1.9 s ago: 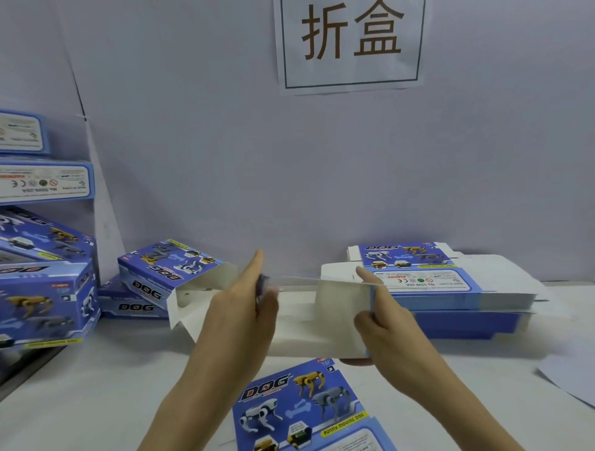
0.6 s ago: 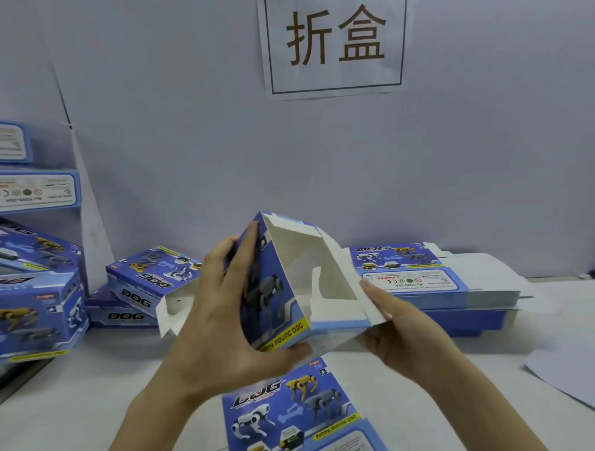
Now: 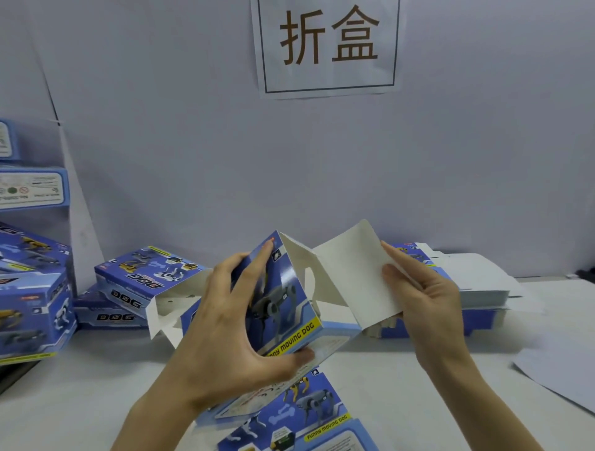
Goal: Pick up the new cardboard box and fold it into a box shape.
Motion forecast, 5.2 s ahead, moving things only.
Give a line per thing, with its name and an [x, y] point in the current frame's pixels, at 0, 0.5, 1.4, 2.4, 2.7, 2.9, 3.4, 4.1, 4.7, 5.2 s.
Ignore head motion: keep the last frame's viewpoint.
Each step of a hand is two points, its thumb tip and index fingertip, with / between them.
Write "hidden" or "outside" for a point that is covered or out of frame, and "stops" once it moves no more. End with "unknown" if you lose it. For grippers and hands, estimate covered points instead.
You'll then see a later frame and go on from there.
blue toy dog cardboard box: [284, 312] [279, 301] [254, 306] [261, 319] [261, 325] [261, 323] [250, 329] [237, 303] [252, 294] [303, 234]
left hand: [312, 364]/[274, 236] [312, 362]/[277, 244] [324, 352]/[282, 246] [345, 361]/[285, 248] [346, 351]/[280, 245] [336, 369]/[303, 252] [335, 356]/[313, 266] [309, 328]/[270, 234] [310, 334]/[262, 222] [277, 294]/[194, 226]
right hand: [385, 265]/[384, 243] [387, 258]/[370, 254] [320, 289]/[314, 241] [335, 273]/[322, 242] [334, 277]/[313, 261] [339, 274]/[318, 255] [302, 298]/[287, 259] [282, 327]/[279, 264] [271, 340]/[258, 279] [328, 284]/[390, 225]

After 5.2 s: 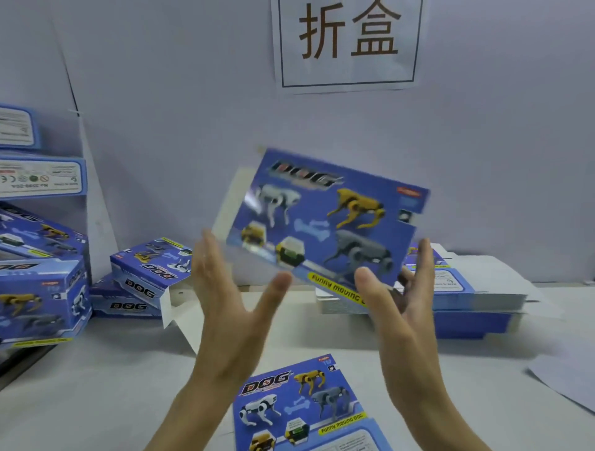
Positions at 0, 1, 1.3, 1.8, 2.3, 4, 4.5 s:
blue toy dog cardboard box: [324, 228] [344, 276] [339, 285] [338, 268] [310, 271] [318, 288] [309, 298]
left hand: [299, 287]/[213, 218] [306, 336]/[289, 261] [300, 331]/[297, 254] [318, 280]/[299, 254] [275, 272]/[255, 257] [312, 293]/[271, 228] [328, 367]/[296, 240]
right hand: [348, 279]/[411, 222] [419, 257]/[408, 243] [385, 259]/[367, 262] [381, 282]/[388, 313] [354, 289]/[363, 318] [408, 254]/[397, 242] [440, 239]/[412, 230]

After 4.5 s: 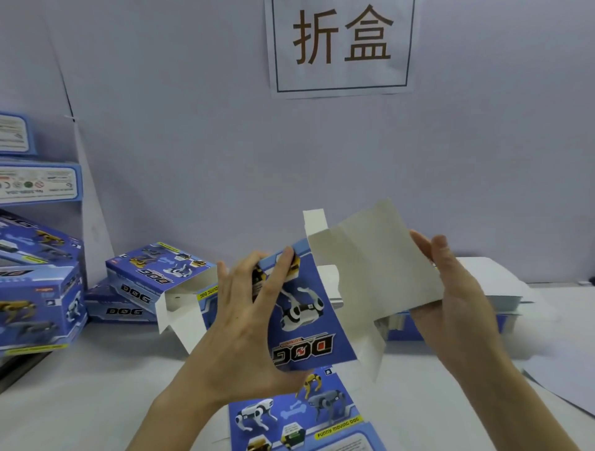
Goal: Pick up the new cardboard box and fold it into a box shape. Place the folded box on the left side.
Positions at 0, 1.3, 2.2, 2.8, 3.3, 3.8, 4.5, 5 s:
blue toy dog cardboard box: [302, 302] [290, 276] [111, 110] [88, 213] stops
blue toy dog cardboard box: [297, 420] [297, 420] [297, 420] [293, 394] [273, 363] [305, 283] [305, 300] [317, 297]
left hand: [321, 371]/[289, 245] [263, 279]/[274, 294] [70, 167]/[124, 177] [291, 411]/[279, 371] [254, 315]/[238, 306] [259, 263]/[252, 234] [280, 294]/[256, 274] [271, 286]/[265, 274]
right hand: [431, 242]/[404, 234] [311, 337]/[333, 260] [323, 303]/[322, 266] [302, 385]/[297, 377] [323, 323]/[334, 276] [354, 282]/[359, 264] [354, 292]/[336, 301] [356, 291]/[352, 303]

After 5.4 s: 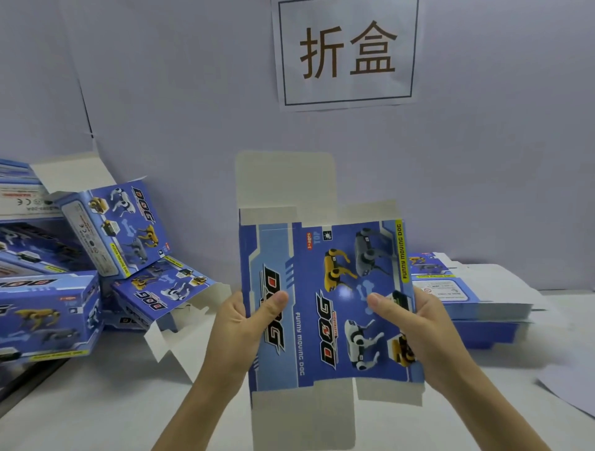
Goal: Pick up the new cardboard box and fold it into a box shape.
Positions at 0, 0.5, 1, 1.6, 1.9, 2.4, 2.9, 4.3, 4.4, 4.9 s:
blue toy dog cardboard box: [327, 304] [319, 274] [357, 288] [341, 281] [347, 297] [308, 305] [322, 283] [321, 293] [326, 292] [332, 306]
left hand: [281, 297]/[277, 286] [310, 308]/[278, 267] [317, 351]/[298, 269] [318, 341]/[284, 250] [320, 346]/[301, 253] [255, 288]/[255, 317] [354, 375]/[283, 241] [323, 372]/[293, 252] [329, 373]/[278, 242] [346, 374]/[292, 249]
right hand: [370, 297]/[365, 306] [350, 299]/[348, 296] [445, 265]/[375, 259] [384, 286]/[384, 309] [390, 289]/[399, 312] [352, 301]/[350, 321] [373, 287]/[364, 282] [426, 277]/[408, 271] [423, 266]/[407, 260] [426, 263]/[420, 241]

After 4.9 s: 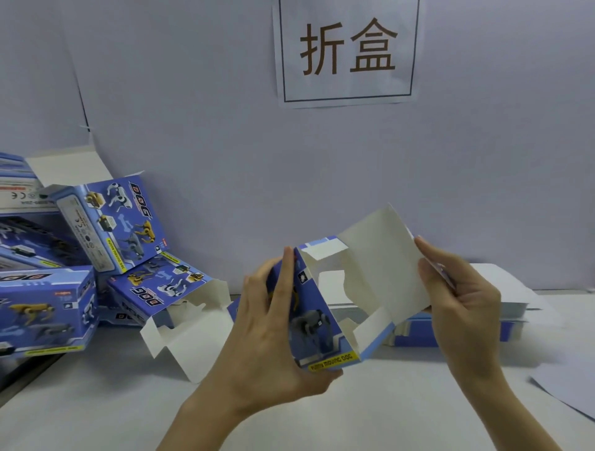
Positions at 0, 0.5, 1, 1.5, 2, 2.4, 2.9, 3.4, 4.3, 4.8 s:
blue toy dog cardboard box: [330, 302] [304, 309] [283, 314] [282, 318] [280, 307] [290, 307] [290, 264] [327, 284] [325, 307] [335, 282]
left hand: [343, 371]/[290, 245] [331, 362]/[297, 245] [342, 364]/[306, 251] [340, 369]/[303, 250] [318, 359]/[281, 239] [326, 366]/[301, 240] [280, 276]/[279, 257] [307, 328]/[265, 258] [299, 345]/[295, 264] [292, 290]/[286, 264]
right hand: [424, 261]/[418, 239] [407, 263]/[382, 260] [347, 291]/[340, 241] [308, 338]/[326, 246] [302, 338]/[310, 256] [318, 326]/[341, 236] [333, 317]/[386, 244] [391, 265]/[377, 268] [370, 288]/[392, 330] [381, 285]/[378, 323]

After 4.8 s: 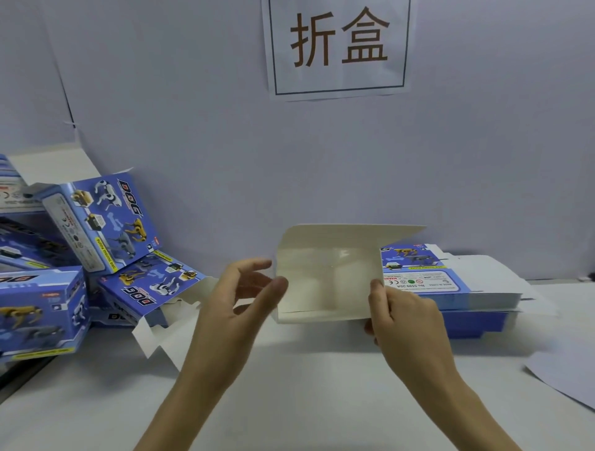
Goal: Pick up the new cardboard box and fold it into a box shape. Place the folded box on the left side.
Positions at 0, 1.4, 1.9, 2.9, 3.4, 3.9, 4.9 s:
blue toy dog cardboard box: [329, 277] [295, 281] [326, 310] [307, 315] [252, 259] [172, 228] [193, 247]
stack of flat box blanks: [416, 285] [416, 285] [416, 285] [416, 285] [416, 285] [416, 285] [403, 303]
left hand: [284, 286]/[279, 259] [288, 334]/[248, 237] [322, 381]/[299, 260] [321, 375]/[302, 269] [262, 308]/[253, 214] [224, 274]/[226, 250] [306, 314]/[302, 317]
right hand: [376, 279]/[374, 317] [386, 248]/[386, 242] [358, 293]/[350, 302] [402, 267]/[394, 253] [393, 281]/[388, 270] [382, 301]/[370, 294] [443, 313]/[448, 315]

